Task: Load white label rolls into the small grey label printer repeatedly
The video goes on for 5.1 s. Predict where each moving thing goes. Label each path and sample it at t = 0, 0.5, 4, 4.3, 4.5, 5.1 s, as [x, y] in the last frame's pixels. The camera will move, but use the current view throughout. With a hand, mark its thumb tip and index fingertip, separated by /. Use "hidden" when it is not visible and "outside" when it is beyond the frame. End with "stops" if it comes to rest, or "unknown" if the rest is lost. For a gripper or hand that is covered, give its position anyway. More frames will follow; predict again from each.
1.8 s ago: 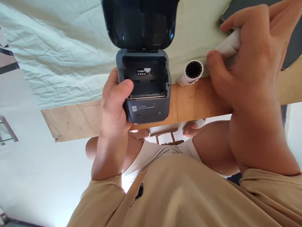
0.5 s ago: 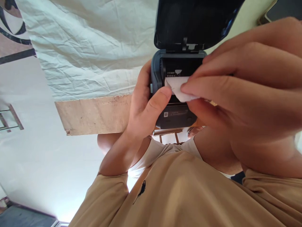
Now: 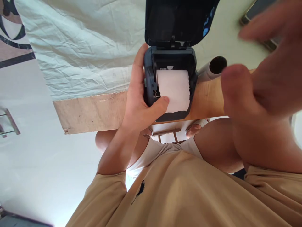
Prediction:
grey label printer: [170, 74] [172, 83] [189, 77] [195, 77] [192, 76] [191, 75]
thick white label roll with narrow core: [173, 85] [177, 104] hidden hidden [267, 33] [292, 28]
thin white label roll with wide black core: [212, 69] [212, 69] [212, 69] [212, 69] [212, 69] [236, 68]
left hand: [167, 115]/[151, 39] [163, 111]/[148, 47] [149, 68]/[184, 74] [186, 72]/[185, 77] [196, 75]/[181, 74] [197, 25]/[200, 49]

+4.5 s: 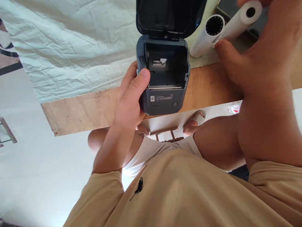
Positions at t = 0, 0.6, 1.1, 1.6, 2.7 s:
grey label printer: [164, 66] [164, 66] [165, 65] [161, 72] [169, 70]
thick white label roll with narrow core: [240, 23] [248, 12] stops
thin white label roll with wide black core: [208, 35] [208, 57] [204, 68] [176, 52] [169, 89]
left hand: [160, 62]/[157, 67] [148, 12]/[172, 41] [156, 61]/[159, 68] [144, 25]/[167, 34] [158, 104]/[149, 67]
right hand: [214, 53]/[233, 5] [202, 75]/[196, 42] [198, 75]/[188, 54] [171, 63]/[167, 45] [256, 20]/outside

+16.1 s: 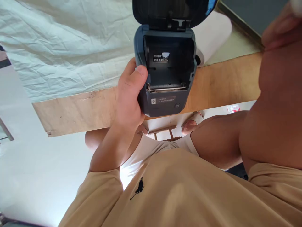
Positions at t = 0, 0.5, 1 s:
left hand: [108, 41]/[159, 65] [138, 38]/[154, 70] [106, 38]/[154, 67]

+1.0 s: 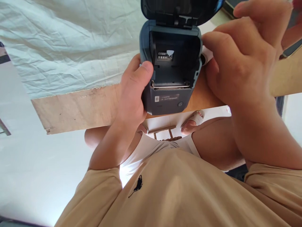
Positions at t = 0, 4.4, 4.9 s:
grey label printer: [171, 60] [171, 61] [176, 64]
thin white label roll with wide black core: hidden [171, 71] [177, 74]
left hand: [109, 31]/[157, 64] [174, 88]/[159, 63] [174, 104]/[159, 31]

